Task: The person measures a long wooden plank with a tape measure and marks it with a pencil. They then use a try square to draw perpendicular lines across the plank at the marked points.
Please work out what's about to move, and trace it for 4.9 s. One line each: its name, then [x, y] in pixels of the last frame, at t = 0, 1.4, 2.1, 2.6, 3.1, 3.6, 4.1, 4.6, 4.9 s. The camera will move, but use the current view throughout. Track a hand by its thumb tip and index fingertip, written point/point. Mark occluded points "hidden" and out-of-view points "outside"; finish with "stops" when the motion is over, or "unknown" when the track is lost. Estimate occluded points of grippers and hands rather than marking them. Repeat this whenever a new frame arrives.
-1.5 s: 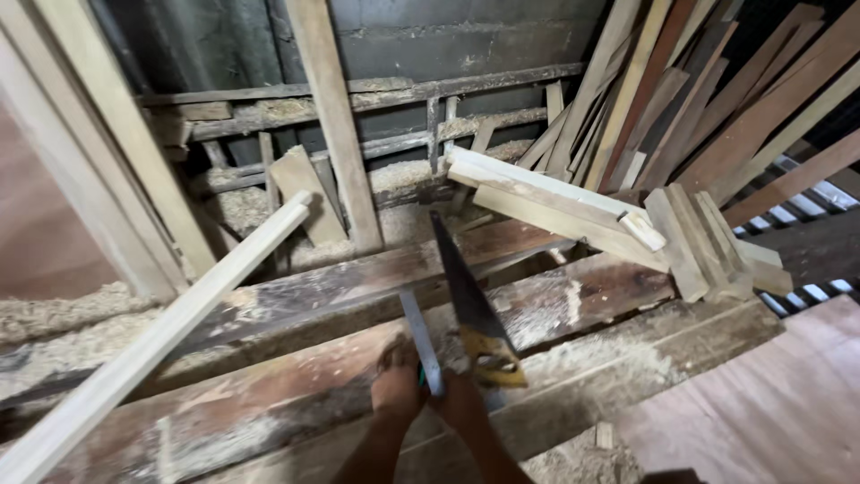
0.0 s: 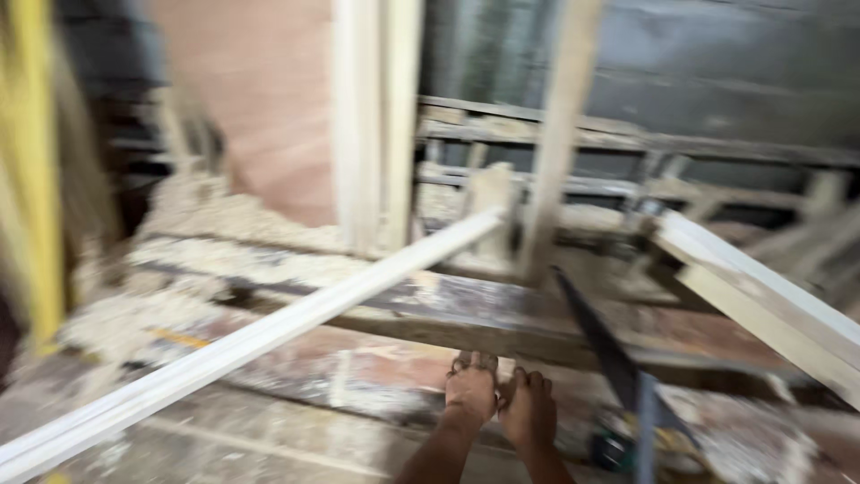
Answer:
pair of long pale wooden planks: [242, 347] [200, 376] [214, 381] [217, 364] [266, 351] [284, 380] [307, 389] [327, 391] [381, 398]
left hand: [500, 404]/[490, 360] [265, 366]/[245, 336] [283, 371]/[268, 336] [282, 373]/[274, 332] [267, 373]/[277, 321] [253, 380]/[273, 352] [284, 399]/[312, 350] [410, 428]/[428, 377] [482, 443]/[500, 388]
right hand: [506, 401]/[519, 373] [265, 369]/[250, 334] [288, 358]/[278, 332] [303, 361]/[298, 329] [351, 374]/[359, 334] [339, 413]/[343, 361] [347, 424]/[358, 370] [414, 431]/[433, 379] [492, 446]/[508, 392]

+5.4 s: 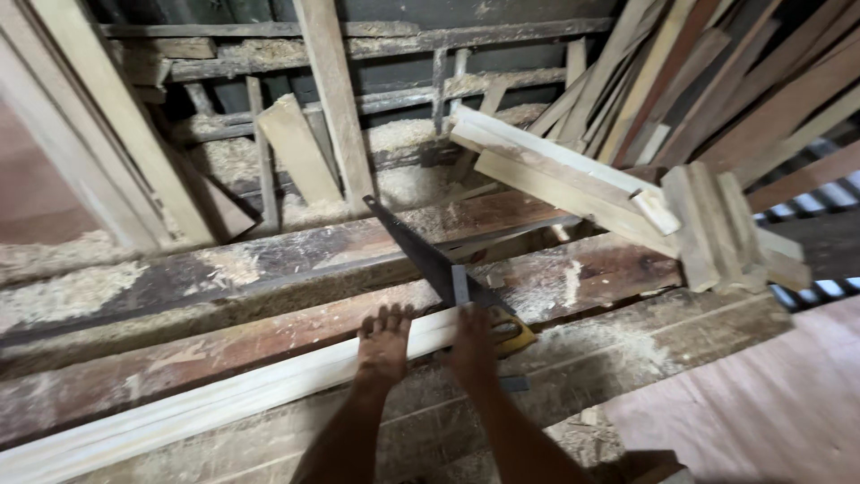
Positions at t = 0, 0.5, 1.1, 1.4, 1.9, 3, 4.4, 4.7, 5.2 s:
pair of long pale wooden planks: [235, 394] [178, 405] [122, 410] [111, 414] [114, 415] [180, 396] [132, 412] [149, 410] [175, 399]
metal try square: [464, 298] [464, 298] [464, 298] [464, 298] [464, 298] [463, 326] [360, 319] stops
left hand: [405, 358]/[408, 307] [353, 377]/[355, 312] [313, 379]/[316, 324] [313, 376]/[315, 320] [307, 377]/[313, 322] [435, 361]/[444, 323] [368, 378]/[346, 315] [354, 387]/[346, 317] [353, 383]/[348, 326]
right hand: [432, 354]/[460, 301] [381, 355]/[420, 299] [346, 368]/[383, 321] [344, 364]/[368, 330] [345, 364]/[372, 335] [464, 367]/[485, 352] [372, 342]/[370, 335] [369, 340]/[366, 334] [371, 361]/[370, 344]

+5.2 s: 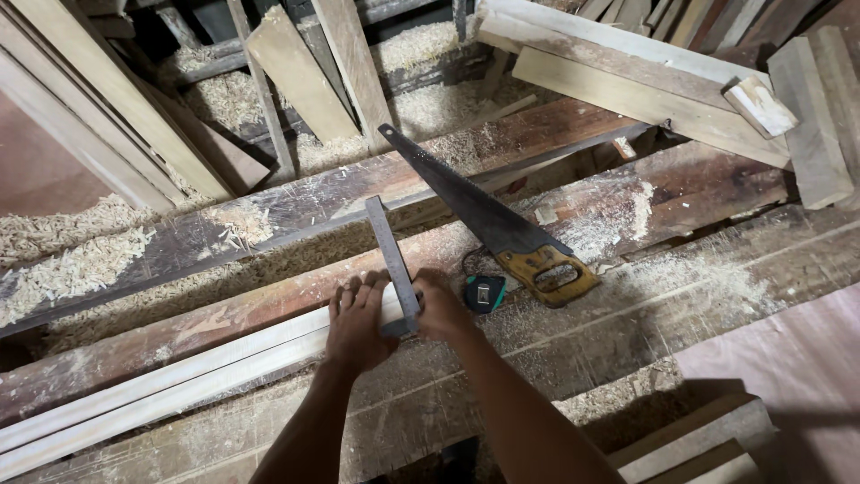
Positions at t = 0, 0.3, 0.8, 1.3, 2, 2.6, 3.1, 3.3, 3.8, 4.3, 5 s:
pair of long pale wooden planks: [208, 372] [200, 378] [205, 380] [201, 381] [195, 386] [164, 392] stops
metal try square: [396, 269] [399, 276] [397, 275] [397, 275] [408, 274] [413, 257] [426, 291] stops
black and teal tape measure: [484, 293] [484, 293] [484, 293] [484, 293] [484, 293] [484, 293] [503, 287] [499, 292] [401, 297] [239, 334] [254, 335]
left hand: [395, 339]/[382, 278] [401, 353]/[383, 275] [395, 353]/[379, 283] [393, 356]/[379, 285] [424, 345]/[400, 278] [459, 312]/[446, 271] [510, 313]/[494, 269] [513, 302]/[500, 271] [412, 307]/[405, 293] [253, 333]/[258, 321] [270, 331]/[262, 336]
right hand: [411, 315]/[408, 295] [424, 327]/[414, 289] [420, 324]/[406, 287] [422, 323]/[412, 289] [436, 311]/[426, 309] [456, 318]/[446, 315] [510, 308]/[504, 308] [518, 293]/[514, 284] [408, 280]/[400, 272] [369, 279]/[371, 273] [399, 257]/[397, 259]

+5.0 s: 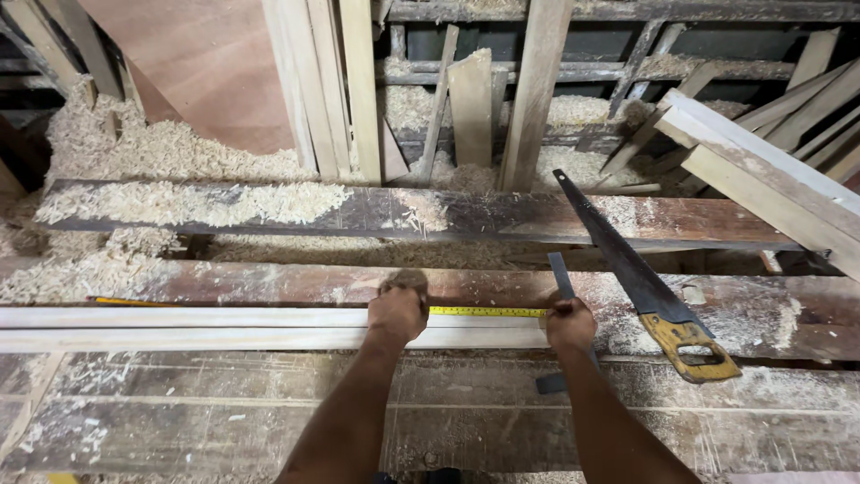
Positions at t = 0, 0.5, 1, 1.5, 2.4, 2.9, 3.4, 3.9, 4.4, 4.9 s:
black and teal tape measure: [414, 307] [415, 308] [377, 316] [331, 309] [297, 312] [293, 310] [288, 310] [288, 311] hidden hidden
left hand: [423, 308]/[409, 310] [425, 307]/[408, 317] [391, 315]/[380, 316] [336, 315]/[340, 305] [315, 315]/[309, 295] [310, 313]/[315, 302] [304, 310]/[310, 305] [303, 313]/[301, 299] [322, 304]/[319, 301] [324, 304]/[322, 297]
right hand: [558, 285]/[555, 286] [539, 306]/[539, 295] [428, 313]/[426, 309] [420, 313]/[421, 307] [412, 316]/[408, 310] [335, 297]/[333, 295] [313, 298]/[310, 292] [290, 271]/[288, 265] [195, 274]/[195, 271] [148, 299]/[151, 297]

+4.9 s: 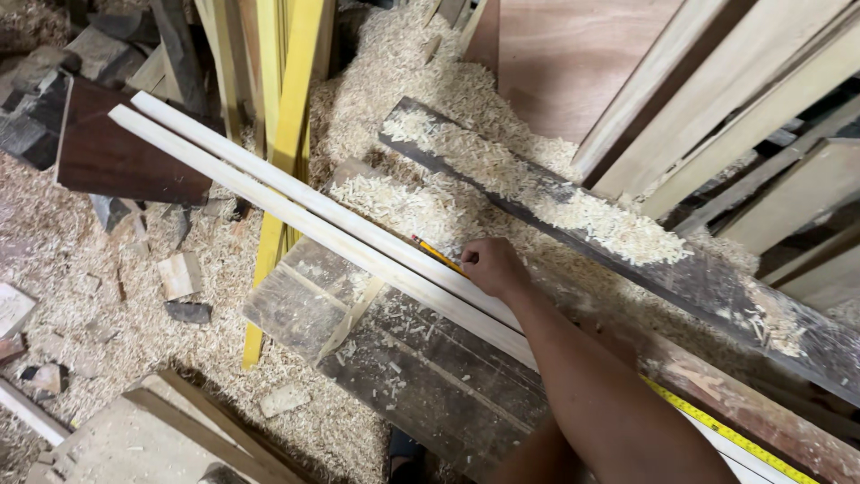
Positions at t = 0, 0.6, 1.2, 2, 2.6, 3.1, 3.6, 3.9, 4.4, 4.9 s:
black and teal tape measure: hidden hidden [591, 351] [574, 344] stops
yellow pencil: [443, 258] [455, 266] [613, 263] [740, 436] [733, 458] stops
left hand: [634, 368]/[619, 351] [624, 367]/[611, 347] [618, 359]/[604, 342] [604, 362]/[595, 354] [588, 362]/[589, 353] stops
right hand: [461, 262]/[461, 261] [475, 276]/[472, 271] [597, 289]/[605, 302] [668, 394]/[659, 390] [661, 405]/[664, 414] [660, 404]/[661, 412] stops

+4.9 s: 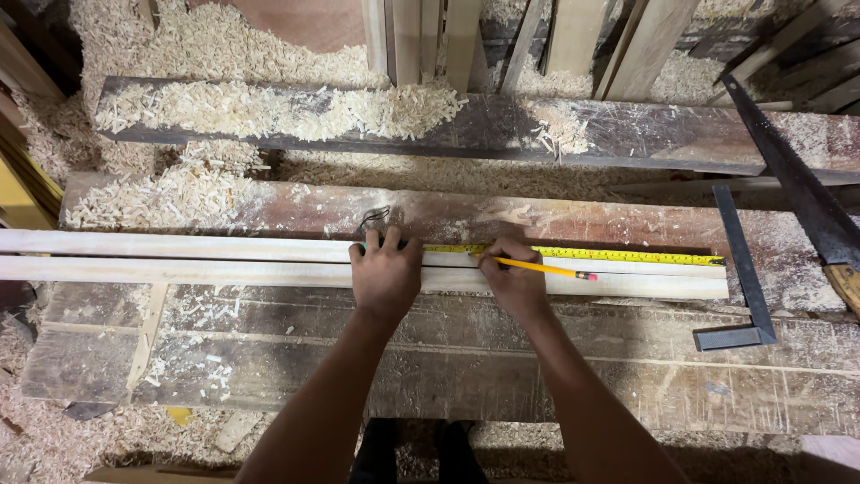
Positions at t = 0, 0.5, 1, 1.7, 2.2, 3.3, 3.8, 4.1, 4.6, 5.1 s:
black and teal tape measure: [390, 247] [385, 247] [379, 247] [375, 248] [377, 249] [553, 250] stops
yellow pencil: [543, 269] [558, 265] [709, 279] [708, 279] [709, 278] [706, 273] stops
left hand: [412, 256]/[412, 249] [417, 251]/[407, 245] [409, 255]/[400, 251] [406, 255]/[394, 245] [407, 255]/[396, 252] [575, 268]/[576, 241] stops
right hand: [481, 256]/[484, 266] [494, 262]/[499, 272] [628, 266]/[634, 271] [635, 262]/[642, 269] stops

